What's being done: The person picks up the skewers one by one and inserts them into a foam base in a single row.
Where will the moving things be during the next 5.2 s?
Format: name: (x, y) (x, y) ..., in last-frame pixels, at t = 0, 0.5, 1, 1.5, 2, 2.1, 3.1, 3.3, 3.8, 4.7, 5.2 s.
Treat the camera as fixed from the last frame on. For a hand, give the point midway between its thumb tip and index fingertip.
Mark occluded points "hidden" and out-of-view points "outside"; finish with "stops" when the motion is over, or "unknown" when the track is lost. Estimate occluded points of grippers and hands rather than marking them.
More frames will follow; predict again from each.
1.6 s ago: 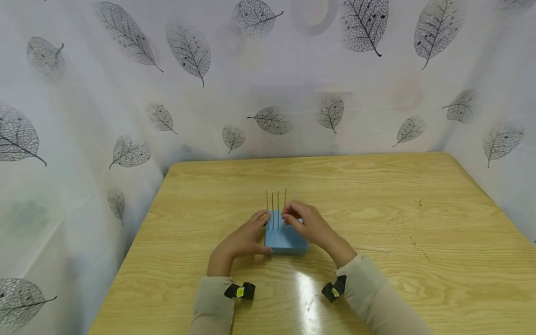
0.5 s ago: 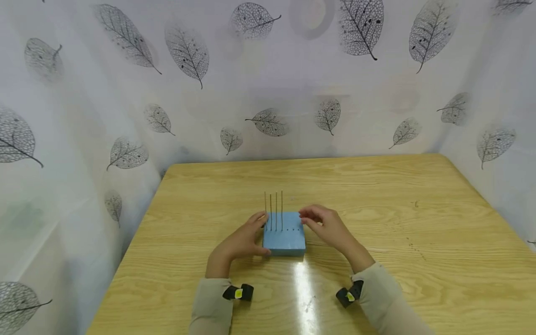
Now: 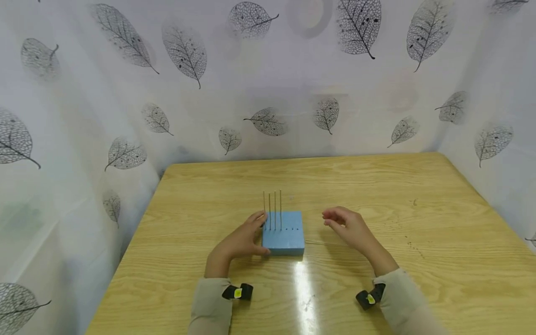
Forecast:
thin wooden skewer: hidden hidden (341, 243) (342, 243) (342, 242) (342, 241) (336, 206) (326, 198) (314, 196) (292, 200) (290, 202)
right hand: (324, 219) (339, 225) (342, 237) (342, 244) (343, 243) (343, 242) (336, 209) (327, 206) (311, 199) (290, 203) (287, 206)

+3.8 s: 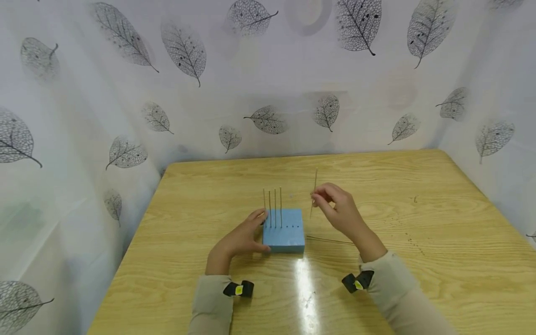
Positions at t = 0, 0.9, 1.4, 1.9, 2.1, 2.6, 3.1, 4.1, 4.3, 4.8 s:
thin wooden skewer: (314, 194) (292, 198) (291, 200) (287, 207) stops
right hand: (311, 197) (291, 201) (287, 204) (285, 213) (285, 214) (287, 215) (306, 214) (342, 222) (342, 224) (340, 231)

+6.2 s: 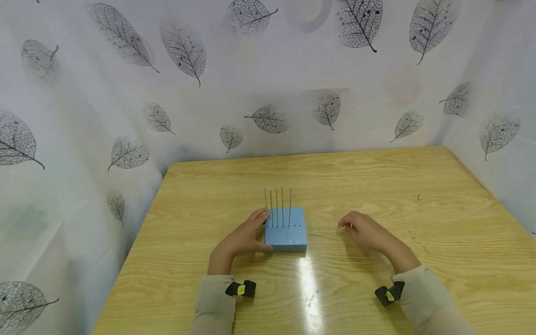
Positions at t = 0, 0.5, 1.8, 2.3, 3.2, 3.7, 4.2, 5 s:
thin wooden skewer: (340, 228) (331, 206) (300, 198) (297, 201) (297, 206) stops
right hand: (341, 230) (332, 210) (297, 200) (293, 205) (295, 212) (312, 215) (331, 224) (344, 231)

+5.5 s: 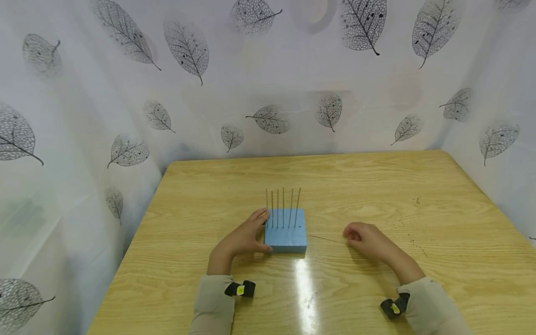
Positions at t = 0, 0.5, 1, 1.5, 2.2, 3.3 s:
thin wooden skewer: (343, 243) (344, 242) (342, 225) (331, 199) (311, 199) hidden
right hand: (346, 240) (346, 242) (344, 226) (330, 204) (309, 202) unknown

